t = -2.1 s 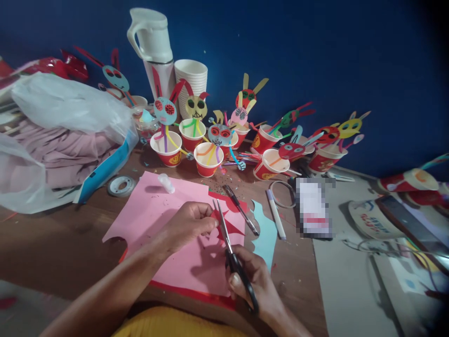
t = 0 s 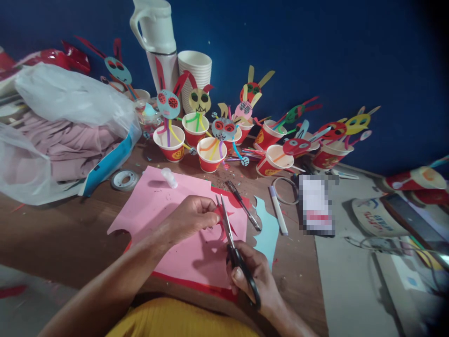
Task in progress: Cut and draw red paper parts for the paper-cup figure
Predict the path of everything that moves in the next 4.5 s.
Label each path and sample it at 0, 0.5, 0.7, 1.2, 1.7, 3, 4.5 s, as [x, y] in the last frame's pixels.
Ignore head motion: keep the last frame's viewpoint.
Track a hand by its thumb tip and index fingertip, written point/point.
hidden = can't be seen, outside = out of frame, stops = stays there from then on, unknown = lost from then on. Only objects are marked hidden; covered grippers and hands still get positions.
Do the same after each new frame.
red paper scrap: [225, 220] [224, 219] [223, 218] [222, 220] [221, 221] [222, 222] [217, 216]
right hand: [232, 272]/[221, 254] [231, 272]/[221, 254] [230, 272]/[221, 255] [231, 275]/[220, 257] [223, 274]/[222, 258] [230, 273]/[221, 254] [225, 274]/[222, 258]

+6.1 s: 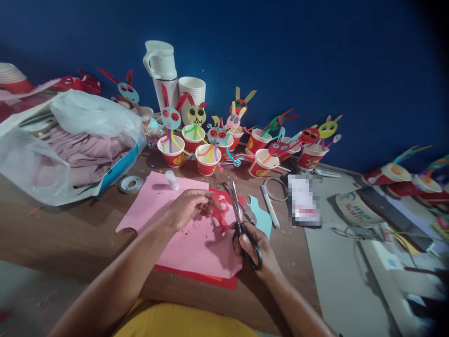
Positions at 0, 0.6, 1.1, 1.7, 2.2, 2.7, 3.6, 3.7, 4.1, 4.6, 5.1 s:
black-handled scissors: [240, 224] [247, 222] [245, 222] [244, 222] [242, 223] [240, 224] [248, 201] [247, 199] [243, 194] [238, 192] [225, 219]
red paper scrap: [220, 211] [220, 214] [220, 214] [220, 214] [223, 212] [222, 214] [221, 213] [220, 211] [215, 209] [211, 216] [204, 201]
small red paper circle: [210, 200] [200, 201] [198, 208] hidden hidden hidden hidden hidden hidden hidden hidden
white glue stick: [172, 180] [172, 180] [172, 180] [172, 180] [168, 182] [189, 182] stops
left hand: [209, 202]/[218, 199] [206, 201]/[203, 206] [191, 208]/[199, 207] [222, 206]/[220, 203] [219, 204]/[224, 198] [218, 203]/[216, 206] [222, 208]/[214, 186] [221, 208]/[214, 188] [219, 210]/[216, 192] [222, 217]/[218, 217] [208, 198]/[204, 201]
right hand: [239, 236]/[232, 229] [245, 233]/[237, 227] [244, 234]/[236, 228] [242, 235]/[235, 229] [239, 236]/[233, 229] [236, 236]/[231, 229] [236, 224]/[238, 206] [231, 219]/[235, 202] [225, 218]/[233, 196] [223, 216]/[230, 195] [218, 242]/[218, 224]

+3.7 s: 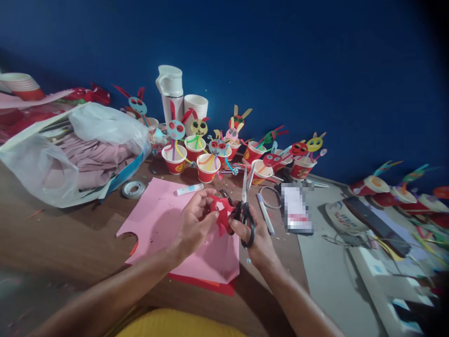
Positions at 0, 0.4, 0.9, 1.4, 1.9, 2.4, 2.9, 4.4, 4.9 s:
black-handled scissors: [245, 204] [241, 199] [236, 198] [225, 223] [228, 229] [230, 227] [233, 225] [226, 227] [225, 227]
red paper scrap: [222, 213] [217, 211] [213, 217] [207, 204] [215, 207] [222, 202] [227, 197] [218, 203] [217, 204]
left hand: [221, 211]/[215, 193] [219, 214]/[217, 197] [222, 220]/[218, 220] [209, 203]/[205, 205] [219, 207]/[214, 209] [227, 201]/[226, 206] [227, 200]/[225, 204] [223, 204]/[221, 208] [223, 205]/[220, 208]
right hand: [231, 222]/[234, 207] [225, 221]/[232, 201] [223, 219]/[229, 201] [218, 244]/[218, 228] [223, 251]/[220, 236] [225, 251]/[223, 237] [228, 245]/[225, 227] [222, 251]/[217, 235] [221, 250]/[217, 230]

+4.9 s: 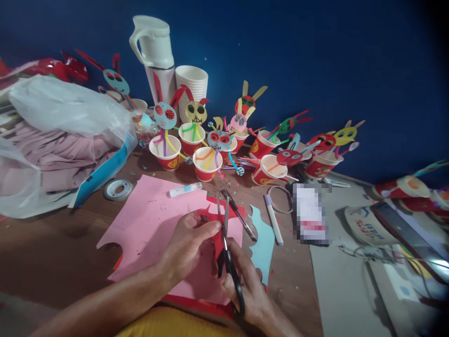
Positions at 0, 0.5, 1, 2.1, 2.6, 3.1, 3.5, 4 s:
right hand: [219, 280]/[215, 247] [219, 277]/[214, 248] [219, 277]/[216, 247] [217, 276]/[216, 252] [223, 277]/[219, 257] [223, 286]/[218, 256] [220, 294]/[219, 258] [220, 288]/[218, 259]

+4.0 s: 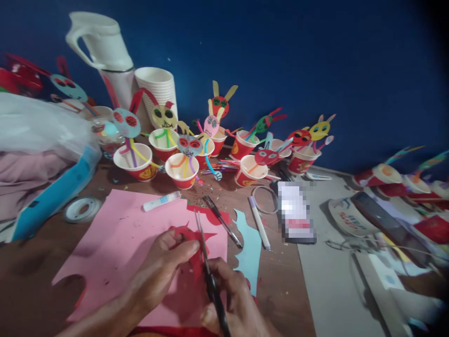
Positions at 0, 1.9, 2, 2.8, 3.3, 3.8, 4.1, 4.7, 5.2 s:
black-handled scissors: [207, 265] [206, 269] [206, 269] [204, 274] [204, 270] [208, 268] [206, 265] [204, 265] [205, 268]
red paper scrap: [194, 246] [191, 251] [191, 252] [188, 254] [187, 251] [192, 247] [192, 246] [191, 247] [188, 250]
left hand: [202, 242]/[198, 250] [195, 249]/[200, 255] [196, 249]/[201, 253] [191, 252]/[191, 255] [194, 249]/[195, 251] [201, 240]/[194, 252] stops
right hand: [192, 320]/[195, 279] [199, 324]/[197, 283] [197, 325]/[195, 286] [194, 330]/[194, 290] [196, 322]/[195, 285] [195, 310]/[197, 271] [200, 308]/[198, 269] [197, 307]/[195, 274] [192, 313]/[193, 275]

